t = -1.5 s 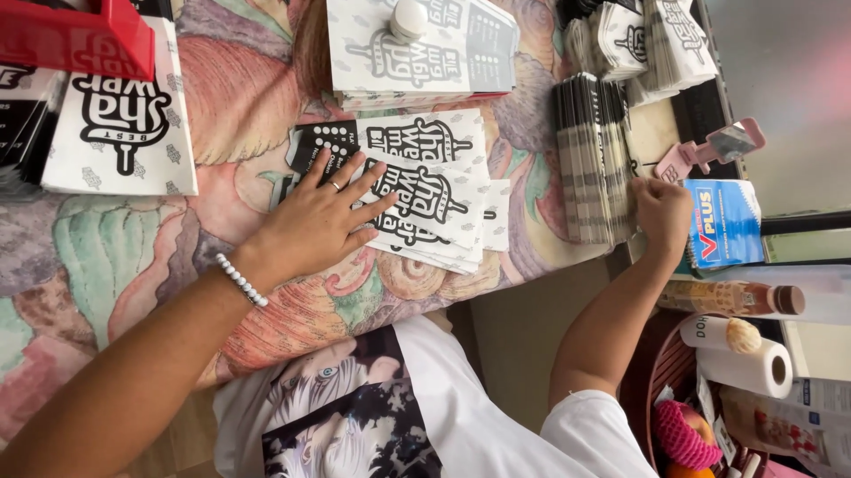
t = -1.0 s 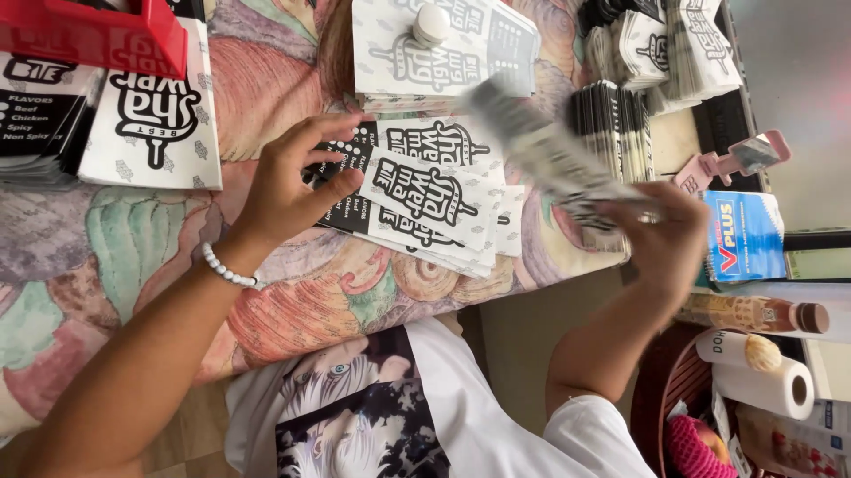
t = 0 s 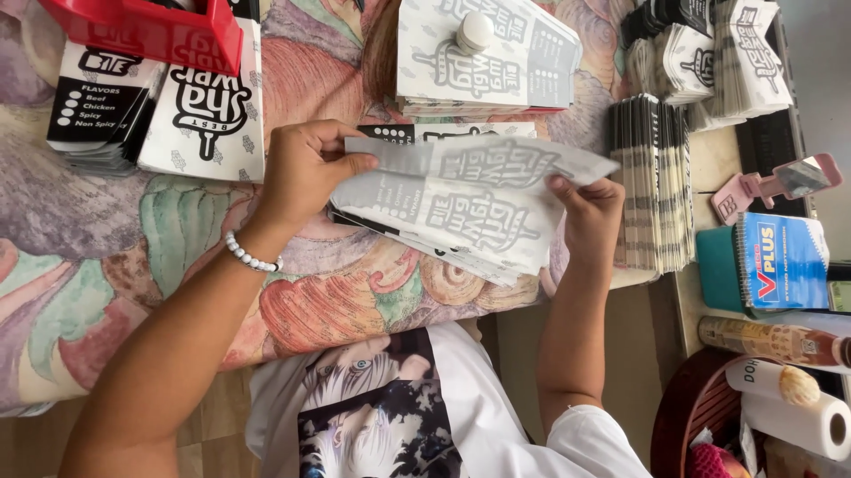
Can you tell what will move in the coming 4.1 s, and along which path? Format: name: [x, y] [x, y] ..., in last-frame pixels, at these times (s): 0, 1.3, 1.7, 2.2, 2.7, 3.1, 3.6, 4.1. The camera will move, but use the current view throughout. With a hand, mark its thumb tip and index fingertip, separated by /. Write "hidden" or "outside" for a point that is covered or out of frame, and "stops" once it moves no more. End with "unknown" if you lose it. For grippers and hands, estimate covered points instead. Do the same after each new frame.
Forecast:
printed shawarma paper wrapper: [472, 193] [597, 155] [463, 186] [463, 186] [463, 186] [463, 186] [463, 186] hidden
printed shawarma paper wrapper: hidden hidden hidden [686, 181] [702, 196] [519, 227] [473, 226] [478, 217]
left hand: [378, 161]/[368, 143] [356, 174]/[376, 183] [385, 169]/[420, 141] [408, 230]/[428, 199] [413, 228]/[422, 184] [418, 223]/[421, 147] [399, 192]/[405, 188] [381, 184]/[386, 177]
right hand: [543, 173]/[557, 173] [655, 178]/[663, 167] [565, 243]/[566, 188] [670, 213]/[671, 231] [710, 214]/[720, 199] [575, 238]/[593, 219] [591, 248]/[586, 183] [554, 202]/[576, 183]

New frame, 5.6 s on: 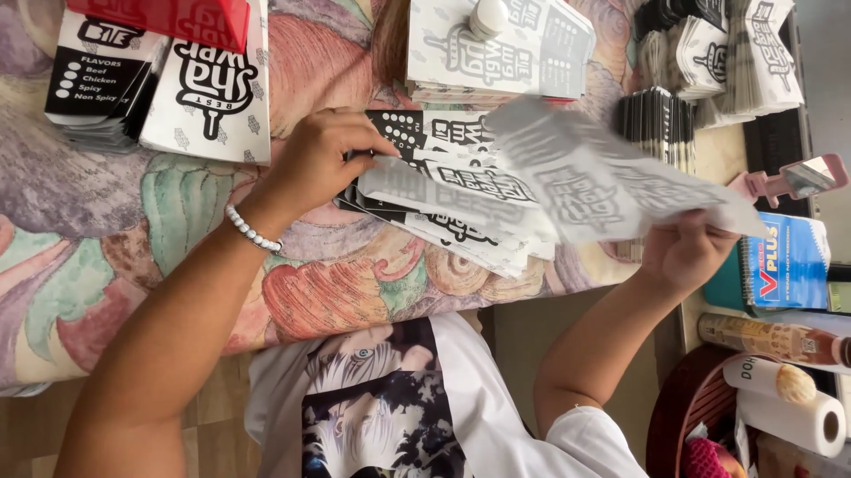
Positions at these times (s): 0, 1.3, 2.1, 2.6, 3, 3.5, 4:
printed shawarma paper wrapper: [601, 177] [491, 191] [491, 191] hidden hidden hidden hidden
printed shawarma paper wrapper: hidden [709, 179] [518, 225] [515, 197] [506, 182] [514, 191] [615, 172]
left hand: [386, 162]/[394, 155] [421, 203]/[456, 171] [423, 183]/[431, 145] [402, 171]/[413, 158] [403, 158]/[383, 145] [408, 159]/[389, 145] [380, 139]/[382, 133]
right hand: [680, 213]/[718, 184] [687, 208]/[701, 197] [551, 229]/[564, 228] [549, 219]/[570, 186] [552, 179]/[571, 167] [552, 170]/[571, 166] [689, 197]/[701, 189]

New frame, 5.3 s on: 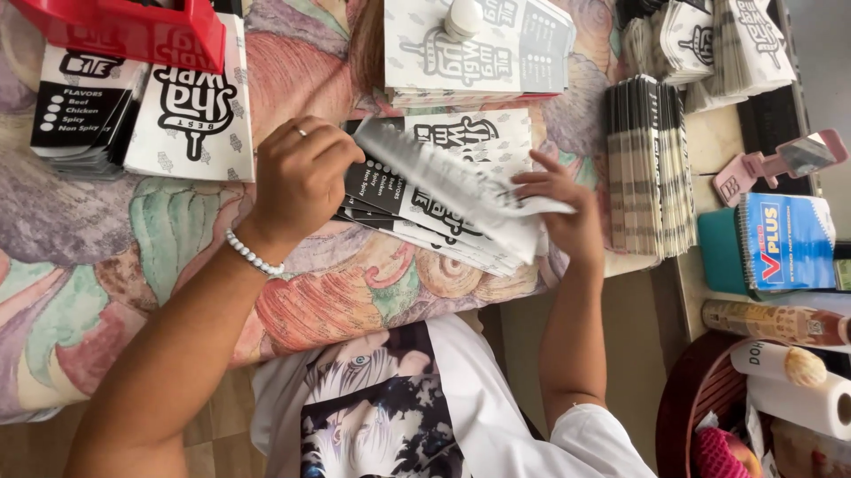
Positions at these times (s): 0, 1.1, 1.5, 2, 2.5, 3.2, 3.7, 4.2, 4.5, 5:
printed shawarma paper wrapper: [463, 186] [422, 236] stops
printed shawarma paper wrapper: hidden [696, 153] [467, 201] [470, 195] [474, 191] [525, 196] [468, 193] [474, 196] [609, 176] [507, 205]
left hand: [346, 147]/[362, 163] [410, 180]/[407, 133] [418, 211]/[418, 144] [393, 167]/[396, 141] [377, 155]/[364, 131] [390, 194]/[389, 122] [386, 164]/[374, 158] [388, 176]/[368, 171] [373, 173]/[369, 166] [372, 195]/[390, 211]
right hand: [538, 204]/[521, 198] [709, 198]/[706, 208] [541, 219]/[554, 211] [529, 183]/[548, 171] [556, 177]/[568, 174] [613, 189]/[625, 188] [565, 171]/[580, 157] [585, 169]/[588, 163] [723, 184]/[733, 173] [630, 185]/[627, 182]

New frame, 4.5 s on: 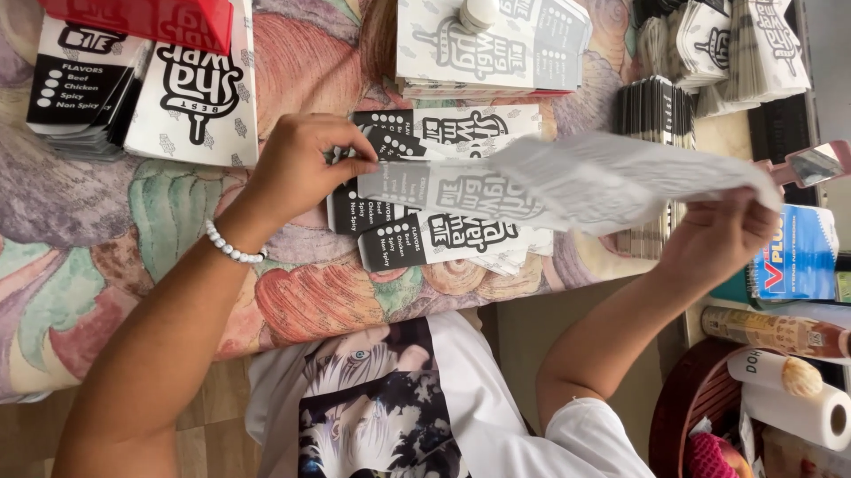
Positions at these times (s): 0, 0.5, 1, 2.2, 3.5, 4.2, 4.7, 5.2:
stack of printed shawarma wrappers: [445, 199] [445, 199] [465, 184] [448, 175] [435, 221] [492, 98] [478, 121] [496, 123]
printed shawarma paper wrapper: [618, 179] [514, 205] [465, 221] [442, 199] hidden hidden hidden hidden
left hand: [381, 167]/[377, 160] [380, 190]/[397, 207] [428, 275]/[476, 159] [461, 216]/[462, 145] [400, 190]/[413, 135] [502, 164]/[469, 72] [508, 188]/[462, 40] [515, 184]/[483, 57]
right hand: [735, 193]/[746, 182] [641, 190]/[638, 186] [521, 286]/[581, 186] [481, 261]/[483, 230] [436, 197]/[440, 176] [508, 143]/[512, 80] [568, 159]/[545, 60] [583, 177]/[542, 84]

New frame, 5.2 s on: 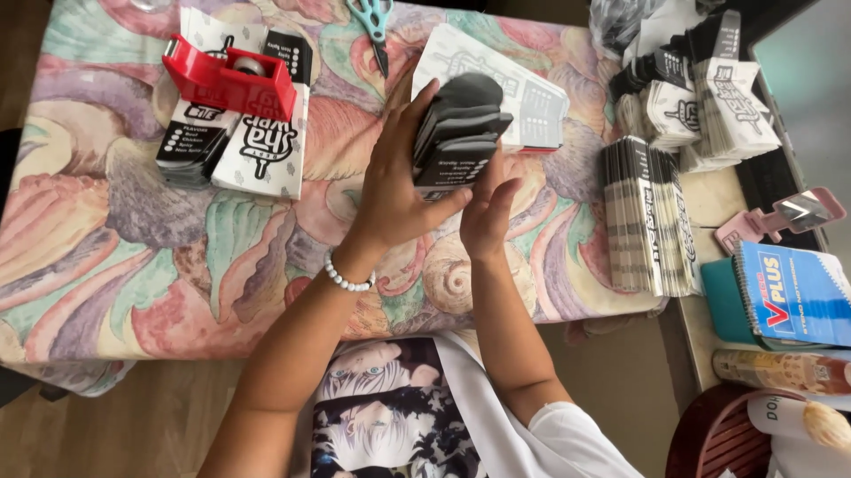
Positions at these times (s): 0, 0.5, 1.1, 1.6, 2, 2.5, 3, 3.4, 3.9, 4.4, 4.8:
stack of printed shawarma wrappers: [455, 139] [454, 121] [455, 139] [452, 130] [462, 163] [469, 163] [465, 167] [466, 150] [467, 195] [478, 194] [456, 180]
left hand: [468, 181]/[428, 84] [463, 178]/[423, 83] [456, 189]/[426, 107] [448, 190]/[422, 118] [454, 195]/[431, 121] [458, 188]/[451, 158] [453, 181]/[446, 143] [453, 174]/[442, 170] [430, 239]/[421, 222] [416, 209]/[425, 165] [401, 211]/[400, 174]
right hand: [523, 178]/[493, 116] [527, 182]/[481, 120] [531, 185]/[478, 135] [496, 160]/[481, 133] [517, 174]/[488, 143] [485, 180]/[469, 145] [462, 194]/[457, 155] [458, 183]/[452, 160] [478, 176]/[468, 177] [477, 175]/[469, 161] [460, 208]/[441, 151]

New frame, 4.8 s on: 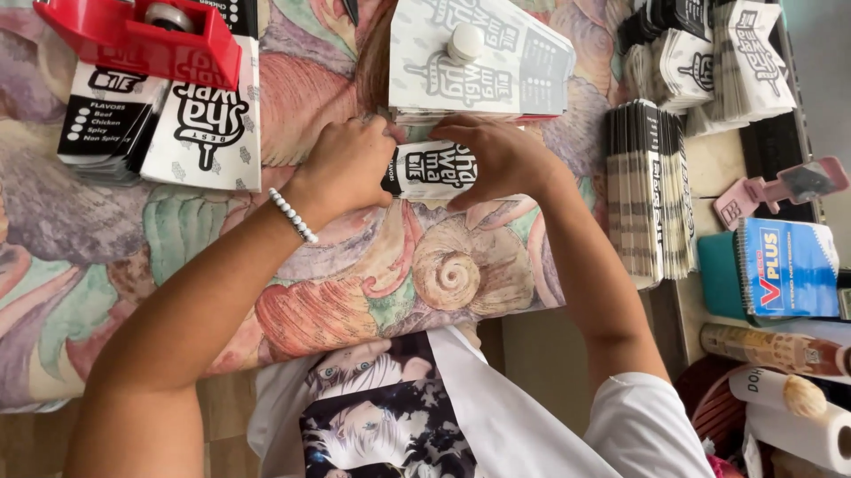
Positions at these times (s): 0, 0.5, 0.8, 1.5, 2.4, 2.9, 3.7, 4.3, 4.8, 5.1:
left hand: [383, 205]/[379, 161] [379, 207]/[380, 156] [372, 207]/[373, 160] [371, 203]/[368, 168] [370, 200]/[367, 166] [416, 184]/[418, 147] [405, 185]/[402, 136] [402, 188]/[411, 144] [395, 186]/[403, 140] [398, 188]/[392, 139]
right hand: [452, 208]/[427, 137] [462, 205]/[429, 132] [481, 212]/[445, 121] [497, 207]/[462, 122] [418, 199]/[413, 144] [414, 204]/[418, 170] [502, 203]/[488, 132] [424, 185]/[421, 139] [501, 159]/[499, 138] [458, 201]/[453, 141]

